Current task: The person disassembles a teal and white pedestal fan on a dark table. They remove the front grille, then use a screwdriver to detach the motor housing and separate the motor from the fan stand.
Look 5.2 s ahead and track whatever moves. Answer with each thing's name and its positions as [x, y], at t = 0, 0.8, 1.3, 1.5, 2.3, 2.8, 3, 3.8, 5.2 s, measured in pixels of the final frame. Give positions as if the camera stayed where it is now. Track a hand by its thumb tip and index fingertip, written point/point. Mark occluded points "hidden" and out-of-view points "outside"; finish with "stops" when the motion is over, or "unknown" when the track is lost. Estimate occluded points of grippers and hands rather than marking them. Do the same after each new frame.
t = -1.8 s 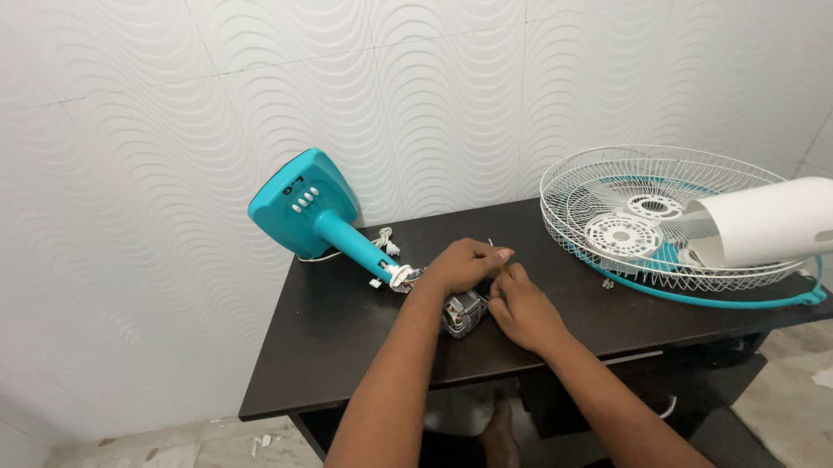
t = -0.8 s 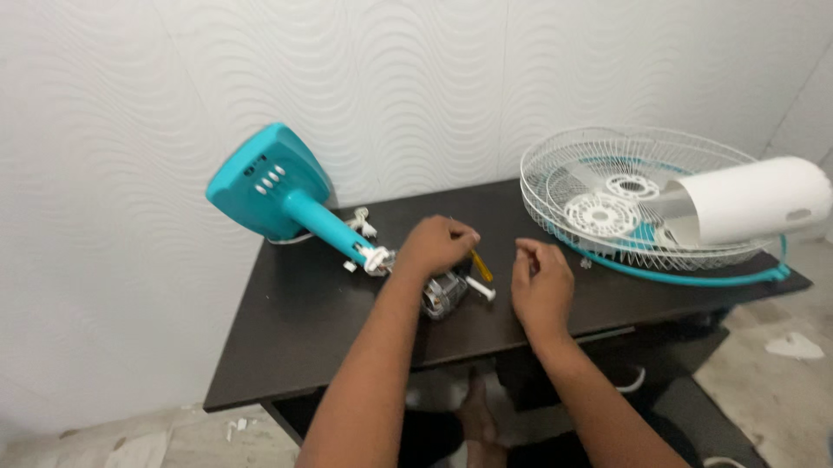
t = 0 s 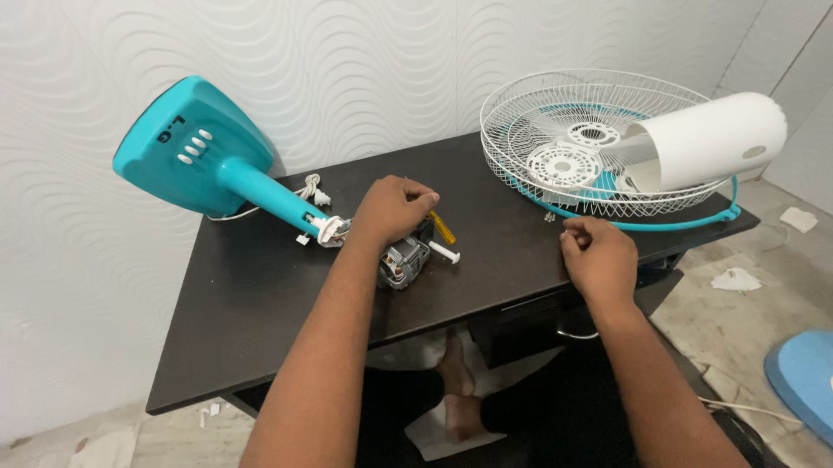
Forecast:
yellow-handled screwdriver: [440, 225] [439, 223] [437, 223] [437, 223] [439, 224] [440, 224] [440, 225] [439, 226] [449, 211]
small silver screw: hidden [566, 233] [564, 228] [563, 224] [563, 224] [556, 220] [554, 220] [553, 220] hidden
left hand: [433, 199]/[430, 198] [432, 197]/[428, 197] [430, 198]/[428, 198] [431, 199]/[428, 198] [433, 200]/[429, 199] [433, 199]/[429, 199] [433, 201]/[430, 201] [432, 200]/[429, 200] [433, 220]/[414, 186]
right hand: [563, 237]/[568, 223] [555, 274]/[563, 250] [556, 266]/[559, 240] [555, 265]/[557, 233] [554, 266]/[562, 233] [543, 258]/[558, 226] [544, 259]/[556, 229] [546, 260]/[558, 231] [451, 223]/[458, 241]

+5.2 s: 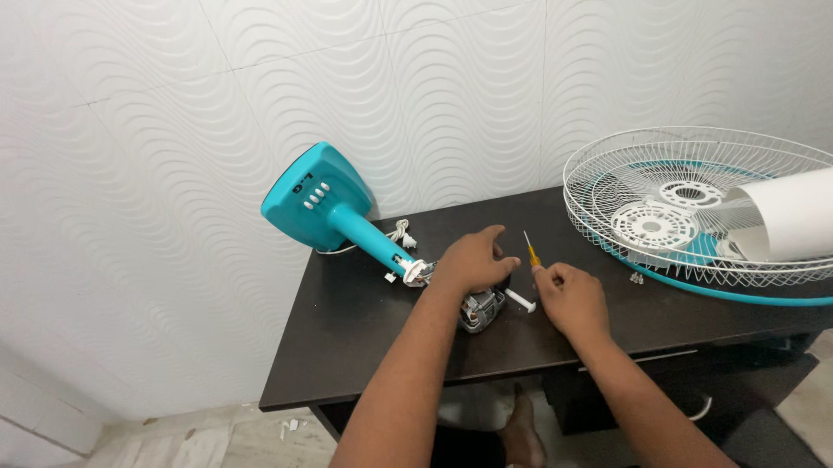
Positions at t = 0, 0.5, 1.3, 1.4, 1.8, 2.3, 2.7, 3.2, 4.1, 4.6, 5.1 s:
teal fan stand with attached motor: [363, 234] [361, 234] [360, 227] [365, 229] [349, 222] [351, 234] [354, 243] stops
yellow-handled screwdriver: [534, 259] [541, 257] [531, 265] [525, 270] [515, 282] [514, 285] [512, 290] [512, 303] [463, 370] stops
left hand: [517, 267]/[501, 233] [510, 282]/[501, 275] [490, 277]/[490, 265] [484, 271]/[485, 259] [407, 267]/[412, 248] [342, 303]/[340, 267] [371, 315]/[368, 306] [384, 326]/[375, 317] [408, 326]/[390, 311] stops
right hand: [535, 271]/[541, 289] [543, 270]/[544, 275] [539, 275]/[542, 273] [534, 280]/[534, 275] [527, 287]/[514, 284] [522, 290]/[519, 285] [520, 299]/[519, 290] [521, 312]/[519, 311] [460, 346]/[443, 364] stops

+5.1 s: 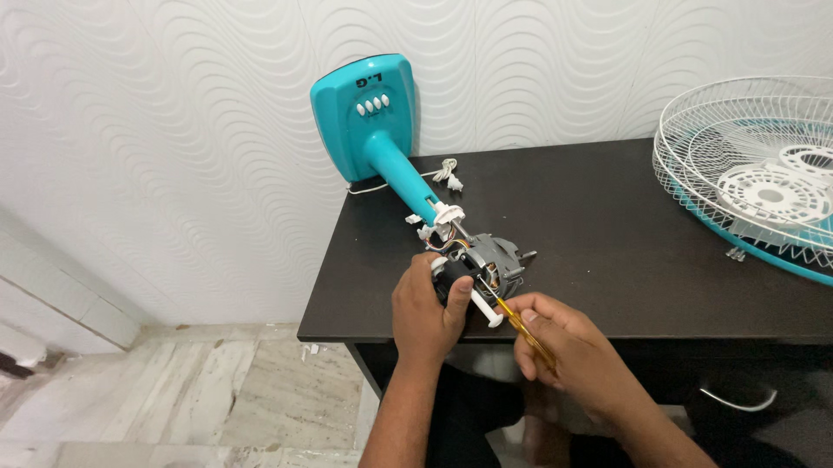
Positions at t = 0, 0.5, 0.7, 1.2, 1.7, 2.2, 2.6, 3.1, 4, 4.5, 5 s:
yellow-handled screwdriver: [523, 330] [524, 314] [526, 313] [522, 311] [520, 318] [523, 320] [519, 314] [527, 315] [523, 308] [521, 313] [503, 297]
right hand: [525, 307]/[499, 322] [512, 313]/[513, 301] [517, 308]/[516, 299] [516, 313]/[519, 293] [516, 322]/[515, 304] [521, 316]/[518, 309] [516, 327]/[511, 317] [527, 310]/[526, 305] [517, 318]/[524, 299] [520, 325]/[523, 302] [512, 325]/[510, 302]

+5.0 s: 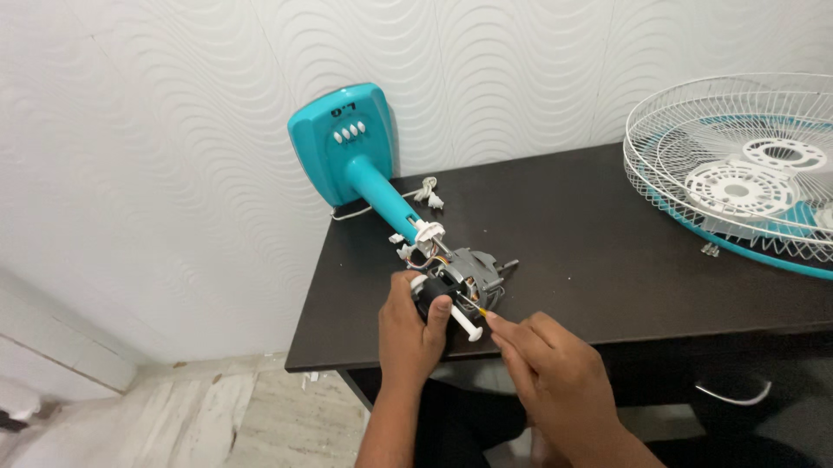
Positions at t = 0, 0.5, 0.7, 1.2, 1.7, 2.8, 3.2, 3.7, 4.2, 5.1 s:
yellow-handled screwdriver: [485, 313] [487, 320] [501, 341] [513, 336] [513, 332] [512, 331] [513, 334] [514, 332] [508, 332] [501, 336]
right hand: [496, 341]/[493, 318] [496, 344]/[495, 327] [489, 345]/[491, 327] [506, 337]/[513, 321] [516, 332]/[515, 324] [533, 330]/[508, 330] [534, 331]/[513, 332] [536, 330]/[516, 332] [527, 326]/[505, 336] [505, 335]/[502, 329]

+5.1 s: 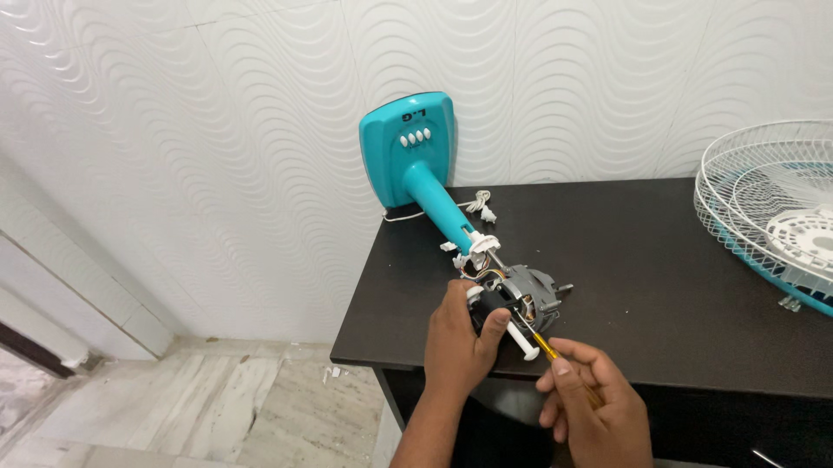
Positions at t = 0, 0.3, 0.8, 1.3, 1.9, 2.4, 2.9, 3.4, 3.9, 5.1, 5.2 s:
yellow-handled screwdriver: [553, 355] [542, 338] [558, 349] [557, 314] [551, 307] [550, 307] [551, 312] [631, 350] [828, 370] outside outside
left hand: [509, 307]/[481, 294] [510, 305]/[481, 294] [507, 306]/[480, 296] [512, 306]/[483, 294] [520, 310]/[487, 293] [521, 311]/[487, 293] [517, 314]/[481, 300] [510, 314]/[478, 302] [473, 317]/[448, 303] [490, 317]/[463, 309] [494, 316]/[464, 307]
right hand: [559, 355]/[553, 348] [553, 361]/[551, 343] [554, 355]/[562, 343] [538, 315]/[539, 329] [530, 310]/[525, 325] [526, 314]/[526, 319] [543, 322]/[542, 330] [612, 350]/[620, 351] [800, 355]/[801, 345] outside outside

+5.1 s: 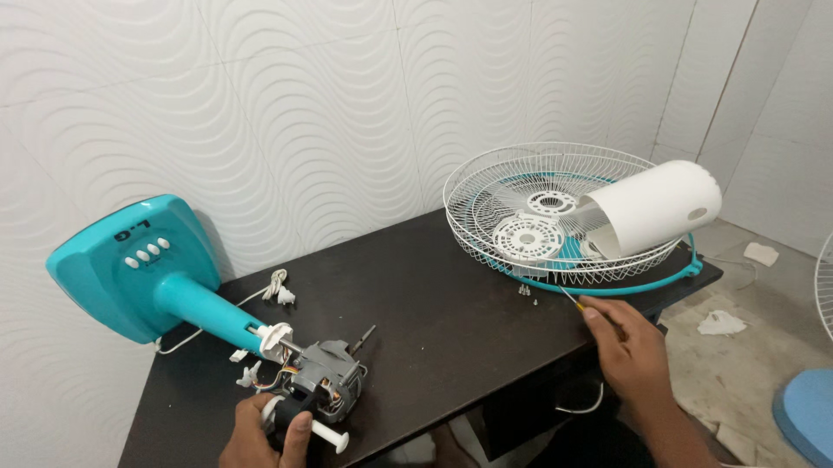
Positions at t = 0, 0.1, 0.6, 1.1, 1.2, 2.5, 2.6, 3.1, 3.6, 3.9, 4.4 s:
teal fan stand with attached motor: [212, 311] [211, 309] [213, 308] [211, 310] [210, 307] [207, 312] [203, 311] [203, 307] [205, 310] [202, 309] [193, 309]
yellow-handled screwdriver: [582, 309] [588, 321] [587, 334] [569, 330] [568, 326] [564, 339] [565, 339] [563, 341] [557, 335] [551, 333] [524, 343]
small silver screw: [535, 302] [535, 302] [535, 302] [535, 302] [535, 302] [535, 302] [535, 302] [533, 304] [528, 301] [524, 297] [519, 298]
left hand: [301, 402]/[274, 403] [301, 401]/[273, 401] [314, 396]/[281, 397] [317, 398]/[285, 398] [318, 397]/[286, 398] [322, 403]/[286, 398] [320, 402]/[283, 397] [321, 400]/[284, 396] stops
right hand: [582, 315]/[582, 300] [593, 331]/[588, 311] [582, 339]/[585, 320] [581, 349]/[574, 324] [581, 354]/[573, 327] [572, 352]/[571, 331] [570, 353]/[570, 332] [561, 353]/[562, 331] [554, 347]/[554, 327] [549, 347]/[550, 326] [525, 356]/[523, 336]

